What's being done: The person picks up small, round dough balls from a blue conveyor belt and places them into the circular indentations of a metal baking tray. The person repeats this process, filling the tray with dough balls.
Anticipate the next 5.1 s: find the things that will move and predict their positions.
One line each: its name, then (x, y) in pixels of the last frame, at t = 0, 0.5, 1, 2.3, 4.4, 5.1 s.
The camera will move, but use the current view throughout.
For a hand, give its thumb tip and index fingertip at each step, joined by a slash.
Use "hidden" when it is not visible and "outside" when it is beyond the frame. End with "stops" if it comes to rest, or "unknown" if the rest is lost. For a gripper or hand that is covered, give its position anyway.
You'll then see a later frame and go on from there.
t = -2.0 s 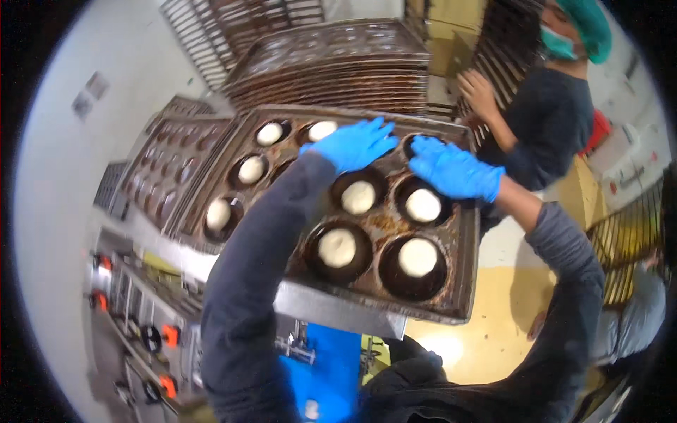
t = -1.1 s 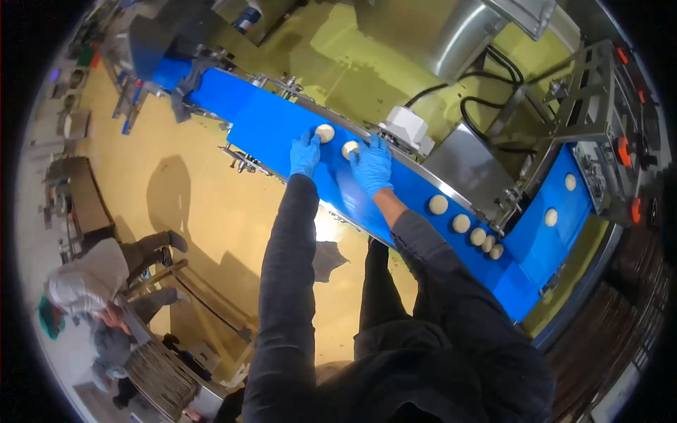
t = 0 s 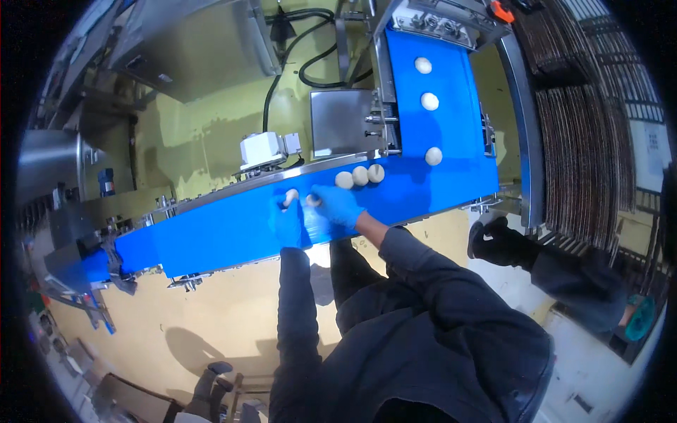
white dough ball: (314, 208) (493, 172) (637, 193) hidden (612, 187) (612, 187)
white dough ball: (466, 253) (597, 248) (629, 242) hidden (610, 218) (610, 218)
white dough ball: (291, 197) (496, 140) (608, 181) hidden (610, 186) (610, 186)
white dough ball: (313, 200) (528, 212) (605, 216) hidden (609, 219) (609, 219)
white dough ball: (344, 181) (344, 181) (344, 181) (344, 181) (635, 146) (613, 120)
white dough ball: (360, 176) (360, 176) (360, 176) (360, 176) (631, 150) (608, 149)
white dough ball: (376, 173) (376, 173) (376, 173) (376, 173) (637, 207) (619, 141)
white dough ball: (433, 157) (433, 157) (433, 157) (433, 157) (635, 188) (609, 156)
left hand: (295, 200)/(287, 199) (485, 139)/(481, 117) (614, 184)/(612, 186) (269, 213)/(256, 216) (625, 140)/(624, 130) (606, 114)/(605, 112)
right hand: (314, 204)/(317, 199) (532, 220)/(529, 203) (611, 216)/(606, 211) (387, 212)/(378, 197) (632, 185)/(631, 178) (609, 127)/(607, 121)

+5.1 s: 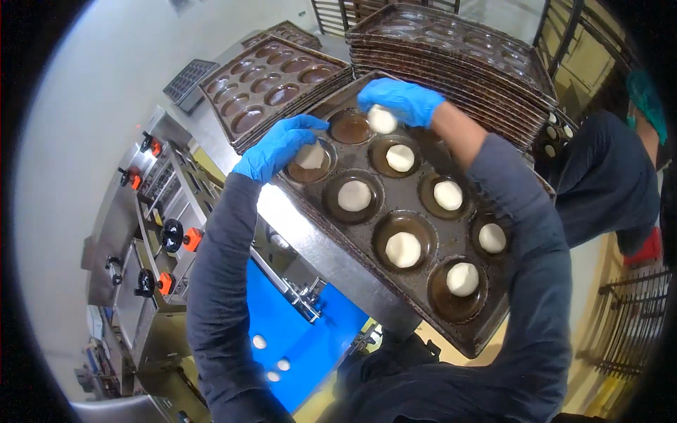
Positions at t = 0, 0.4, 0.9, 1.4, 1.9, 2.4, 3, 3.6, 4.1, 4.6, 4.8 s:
white dough ball: (309, 155) hidden hidden hidden hidden hidden hidden (421, 115) (421, 115) hidden hidden
white dough ball: (382, 118) (347, 129) (347, 129) (347, 129) (347, 129) (347, 129) (347, 129) hidden hidden hidden hidden
white dough ball: hidden hidden outside (245, 411) (257, 422) (255, 406) (251, 279) (416, 118) (401, 103) hidden hidden
white dough ball: hidden hidden (249, 408) (249, 408) (249, 408) (254, 406) (300, 207) (434, 131) (438, 127) (438, 127) hidden
white dough ball: hidden hidden (245, 409) hidden hidden hidden (531, 240) (496, 177) (515, 196) (423, 248) hidden
white dough ball: hidden hidden hidden (263, 391) (265, 393) (262, 402) (512, 209) (467, 162) (476, 158) (476, 158) hidden
left hand: (316, 145)/(326, 133) (316, 155)/(318, 152) (232, 382)/(228, 380) (253, 407)/(250, 409) (256, 410)/(259, 408) (250, 405)/(250, 404) (304, 196)/(306, 157) (426, 117)/(426, 110) (396, 96)/(394, 94) (225, 212)/(232, 189) (188, 339)/(193, 328)
right hand: (367, 118)/(359, 113) (338, 128)/(341, 111) (221, 360)/(213, 350) (255, 405)/(252, 400) (261, 397)/(259, 388) (258, 404)/(259, 400) (513, 203)/(517, 181) (474, 156)/(483, 139) (515, 200)/(519, 179) (422, 351)/(408, 323) outside

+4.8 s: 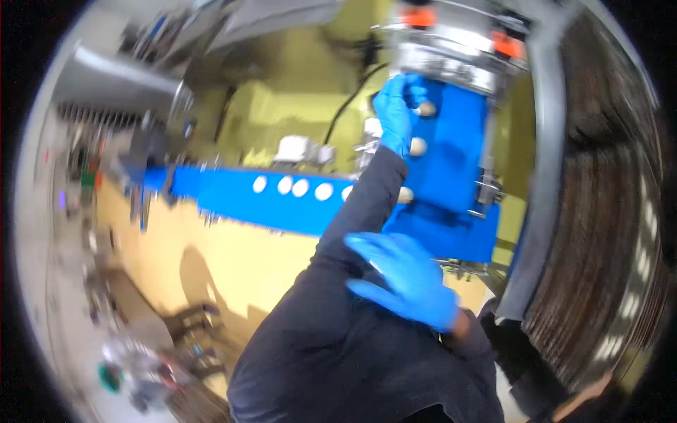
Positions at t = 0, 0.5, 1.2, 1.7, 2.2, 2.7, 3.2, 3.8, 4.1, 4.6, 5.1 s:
white dough ball: (259, 184) hidden hidden (247, 180) (243, 191) (290, 186) (482, 180) (611, 285) (628, 307) (628, 300) (628, 300)
white dough ball: (285, 185) (285, 185) (285, 185) (285, 185) (285, 185) (258, 185) (502, 161) (612, 291) (618, 295) stops
white dough ball: (300, 188) (300, 188) (300, 188) (296, 194) (291, 200) (373, 242) (547, 327) (588, 338) (601, 341) (608, 343) (608, 343)
white dough ball: (324, 191) (324, 191) (324, 191) (324, 191) (324, 191) (269, 192) (554, 287) (594, 338) (598, 342) stops
left hand: (398, 75)/(416, 77) (219, 175)/(226, 180) (214, 182)/(214, 193) (244, 173)/(243, 171) (236, 191)/(237, 186) (257, 185)/(256, 185) (497, 166)/(514, 134) (614, 285)/(617, 296) (627, 304)/(627, 309) (650, 153)/(644, 154) (247, 185)/(251, 183)
right hand: (366, 291)/(368, 259) (196, 298)/(191, 279) (173, 288)/(174, 283) (258, 185)/(261, 171) (272, 190)/(273, 183) (265, 189)/(269, 186) (553, 309)/(573, 298) (603, 342)/(609, 331) (604, 343)/(610, 331) (584, 231)/(595, 219) (214, 256)/(209, 246)

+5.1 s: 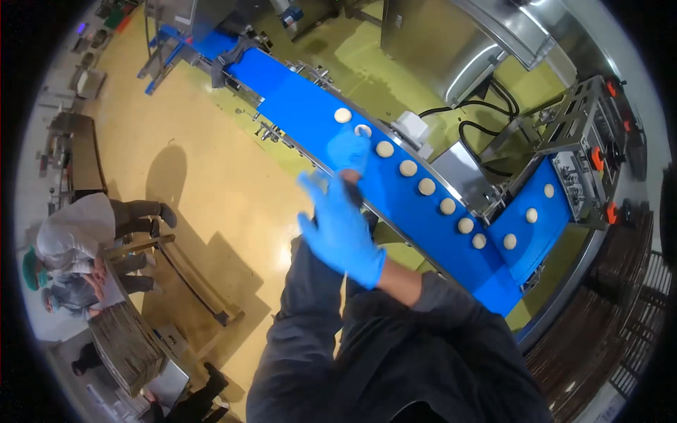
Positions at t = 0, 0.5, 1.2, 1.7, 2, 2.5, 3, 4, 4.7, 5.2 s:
white dough ball: (342, 115) (345, 106) (418, 144) (496, 198) (542, 239) (602, 348) (596, 349) hidden hidden hidden
white dough ball: (363, 131) (363, 131) (363, 131) (359, 133) (544, 214) (595, 352) (587, 352) stops
white dough ball: (385, 149) hidden hidden hidden (555, 356) (578, 386) hidden hidden hidden hidden
white dough ball: (408, 168) (396, 157) (382, 145) (401, 168) (561, 333) (584, 373) (582, 365) stops
white dough ball: (426, 186) (426, 186) (426, 186) (426, 186) (426, 186) (426, 186) (426, 186) (426, 186) (315, 102) hidden
white dough ball: (447, 206) (447, 206) (447, 206) (447, 206) (447, 206) (447, 206) (447, 206) (447, 206) (447, 206) (322, 110)
white dough ball: (465, 225) (465, 225) (465, 225) (465, 225) (465, 225) (465, 225) (465, 225) (465, 225) (465, 225) (364, 150)
left hand: (382, 137)/(379, 136) (342, 109)/(335, 105) (348, 122)/(344, 118) (361, 129)/(362, 127) (550, 216)/(551, 202) (596, 356)/(600, 353) (590, 352)/(592, 349) (605, 342)/(615, 338) (314, 98)/(306, 94) (315, 97)/(313, 99)
right hand: (318, 206)/(317, 187) (355, 122)/(364, 116) (388, 149)/(391, 149) (402, 174)/(405, 162) (558, 339)/(561, 326) (585, 377)/(586, 372) (587, 365)/(591, 360) (625, 325)/(633, 317) (357, 132)/(365, 120) (366, 135)/(376, 130)

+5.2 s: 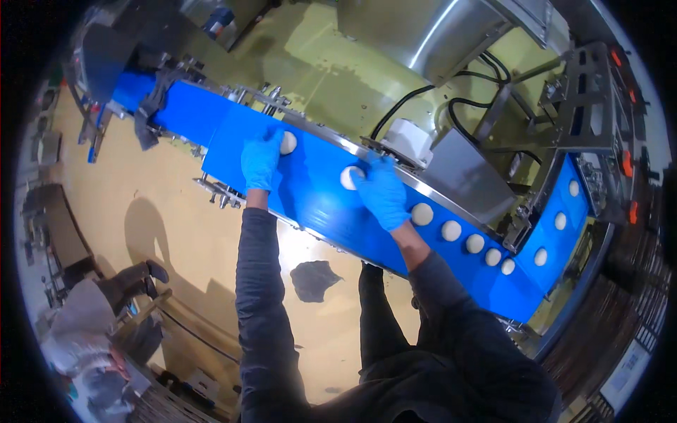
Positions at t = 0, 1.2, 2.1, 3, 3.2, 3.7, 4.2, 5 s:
white dough ball: (287, 143) (610, 327) (601, 345) hidden hidden hidden hidden hidden
white dough ball: (351, 178) (588, 366) (591, 374) hidden hidden hidden hidden hidden
white dough ball: hidden (574, 370) (568, 385) hidden hidden hidden hidden hidden
white dough ball: (422, 214) hidden hidden (277, 129) (282, 134) (354, 174) (467, 244) (602, 350)
white dough ball: (451, 231) hidden hidden (310, 146) (299, 156) hidden hidden (573, 388)
white dough ball: (475, 243) (475, 243) (475, 243) (475, 243) (475, 243) (321, 154) (545, 268) (591, 359)
white dough ball: (493, 257) (493, 257) (493, 257) (493, 257) (493, 257) (350, 172) (547, 305) (575, 389)
left hand: (272, 135)/(270, 135) (614, 344)/(615, 339) (622, 328)/(625, 323) (278, 130)/(267, 128) (284, 134)/(275, 129) (320, 153)/(311, 149) (494, 232)/(499, 222) (591, 362)/(589, 363)
right hand: (354, 175)/(365, 162) (591, 370)/(590, 368) (579, 390)/(582, 390) (315, 146)/(324, 135) (297, 159)/(302, 156) (351, 177)/(356, 169) (543, 309)/(545, 288) (583, 384)/(584, 379)

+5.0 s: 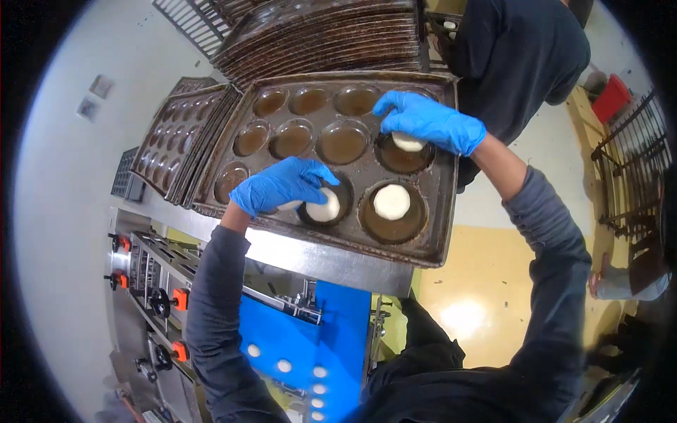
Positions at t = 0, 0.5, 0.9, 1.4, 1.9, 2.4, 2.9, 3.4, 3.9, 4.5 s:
white dough ball: (288, 204) (345, 145) hidden hidden hidden hidden (349, 148) (349, 148) (349, 148) hidden
white dough ball: (408, 139) (401, 151) (401, 151) (401, 151) (401, 151) (401, 151) (401, 151) (401, 151) (401, 151) hidden
white dough ball: outside outside outside outside outside outside (204, 332) (236, 199) (226, 173) hidden
white dough ball: outside outside outside outside outside outside (220, 274) (283, 195) (288, 183) hidden
white dough ball: outside outside outside outside outside (304, 376) (310, 159) (269, 142) (244, 133) hidden
white dough ball: outside outside outside outside outside outside (299, 141) (283, 136) (283, 136) hidden
left hand: (323, 202)/(335, 184) (356, 126)/(361, 113) (277, 367)/(265, 362) outside outside outside (215, 284)/(205, 262) (281, 193)/(284, 175) (240, 164)/(240, 158) outside
right hand: (382, 126)/(378, 113) (425, 142)/(419, 104) (318, 380)/(311, 366) outside outside outside (293, 143)/(291, 126) (278, 136)/(276, 121) (240, 120)/(239, 109) outside

